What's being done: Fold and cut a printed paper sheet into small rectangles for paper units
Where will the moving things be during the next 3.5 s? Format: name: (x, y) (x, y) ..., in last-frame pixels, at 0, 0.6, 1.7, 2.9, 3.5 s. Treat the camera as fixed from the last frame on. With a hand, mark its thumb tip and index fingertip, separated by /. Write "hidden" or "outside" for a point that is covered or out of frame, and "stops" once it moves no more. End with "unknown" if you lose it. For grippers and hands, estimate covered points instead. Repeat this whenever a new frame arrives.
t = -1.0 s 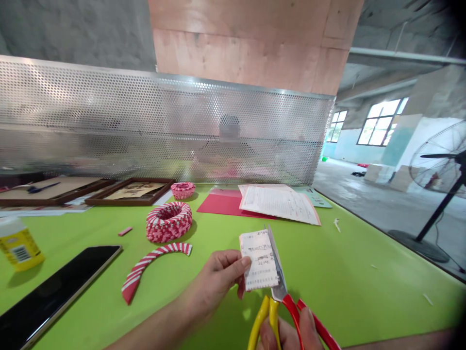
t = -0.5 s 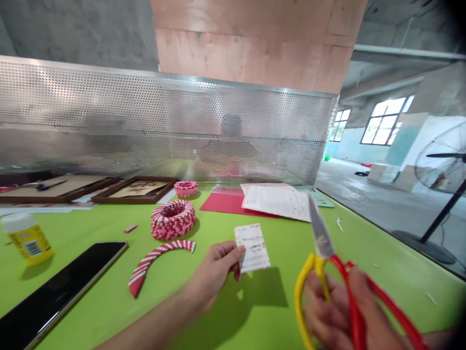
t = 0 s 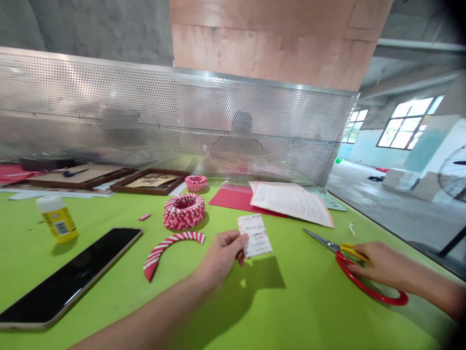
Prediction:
red and yellow scissors: (348, 259) (336, 250) stops
left hand: (252, 236)/(253, 250) (249, 233)/(252, 248) (246, 233)/(238, 249) (254, 249)/(249, 220) (256, 253)/(247, 220)
right hand: (350, 263)/(363, 267) (281, 237)/(274, 230) (263, 231)/(261, 224) (263, 229)/(257, 227) (265, 230)/(260, 230)

